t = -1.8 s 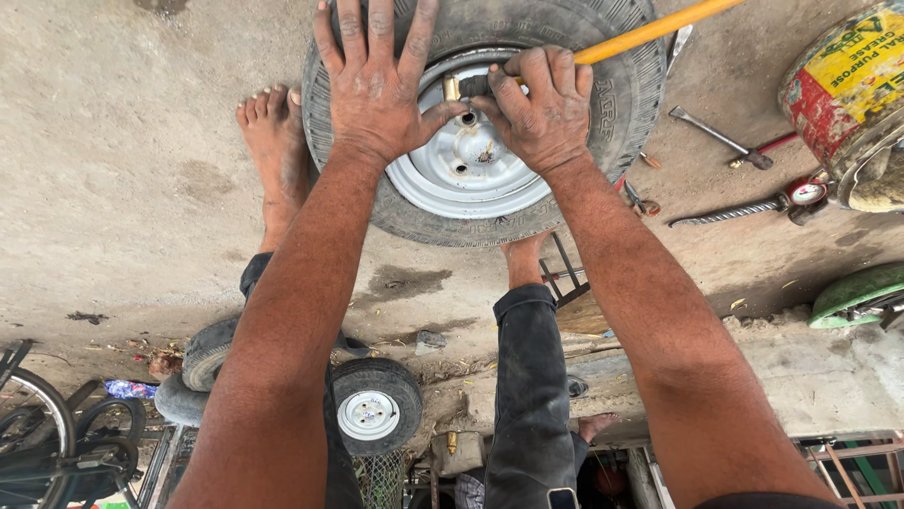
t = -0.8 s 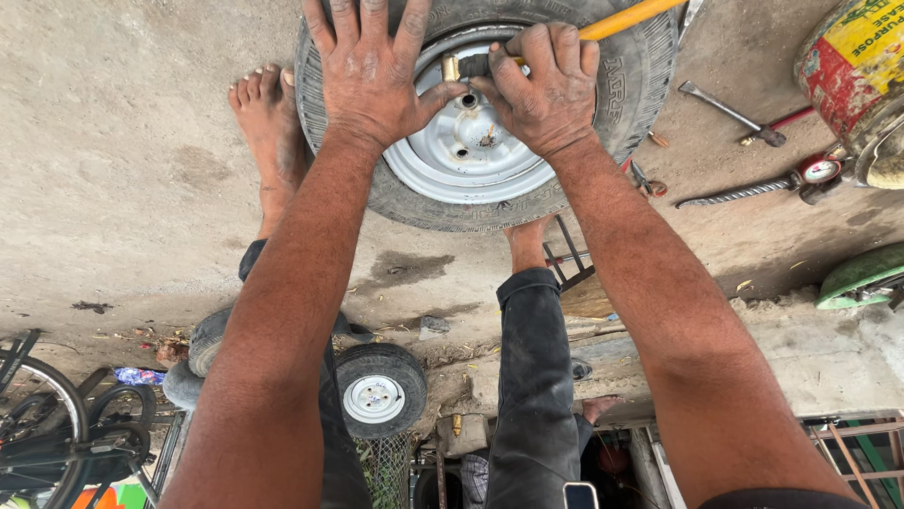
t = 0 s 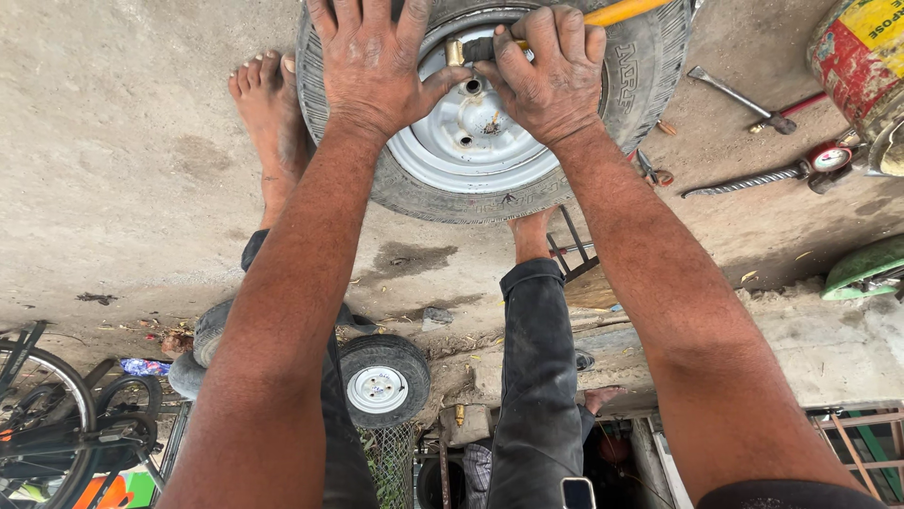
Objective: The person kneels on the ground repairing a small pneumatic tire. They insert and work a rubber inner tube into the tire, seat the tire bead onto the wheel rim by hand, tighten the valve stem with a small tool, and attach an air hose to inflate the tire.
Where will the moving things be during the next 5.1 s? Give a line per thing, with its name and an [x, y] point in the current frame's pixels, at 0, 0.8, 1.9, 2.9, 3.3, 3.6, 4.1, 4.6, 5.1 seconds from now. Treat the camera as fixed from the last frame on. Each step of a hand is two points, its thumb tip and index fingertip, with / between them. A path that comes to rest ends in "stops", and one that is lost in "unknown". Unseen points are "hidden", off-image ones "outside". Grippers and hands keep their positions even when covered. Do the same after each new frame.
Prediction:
yellow air hose with brass chuck: [605, 17] [619, 13] [580, 13] [457, 11] [448, 5] [442, 4] [452, 1] [445, 7] [445, 8]
left hand: [463, 73]/outside [459, 74]/outside [433, 59]/outside [399, 47]/outside [386, 47]/outside stops
right hand: [492, 66]/[506, 39] [489, 70]/[505, 40] [474, 70]/[494, 42] [413, 272]/[419, 269] [418, 264]/[421, 265] [423, 262]/[425, 263] stops

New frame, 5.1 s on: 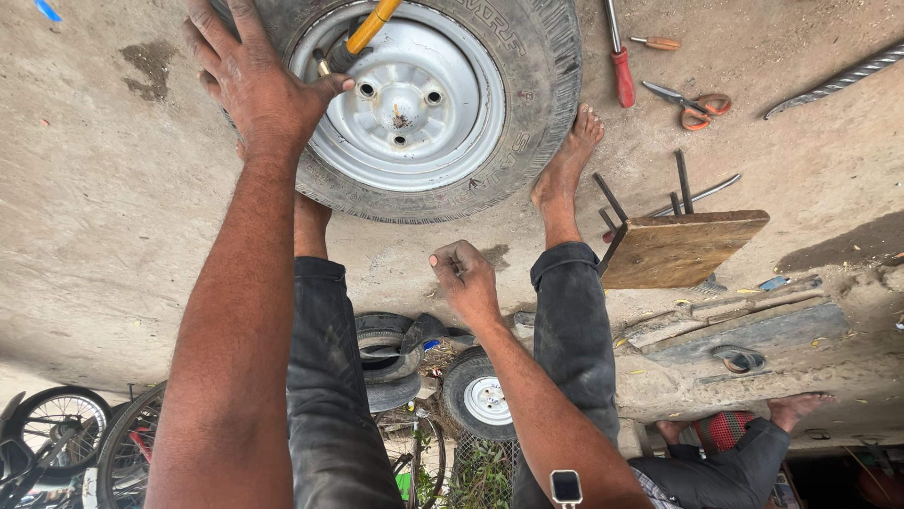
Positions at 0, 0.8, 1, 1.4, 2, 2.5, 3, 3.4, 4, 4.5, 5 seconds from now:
yellow air hose with brass chuck: [369, 30] [365, 33] [365, 34] [366, 30] outside outside outside outside [385, 7] [382, 10] [378, 14]

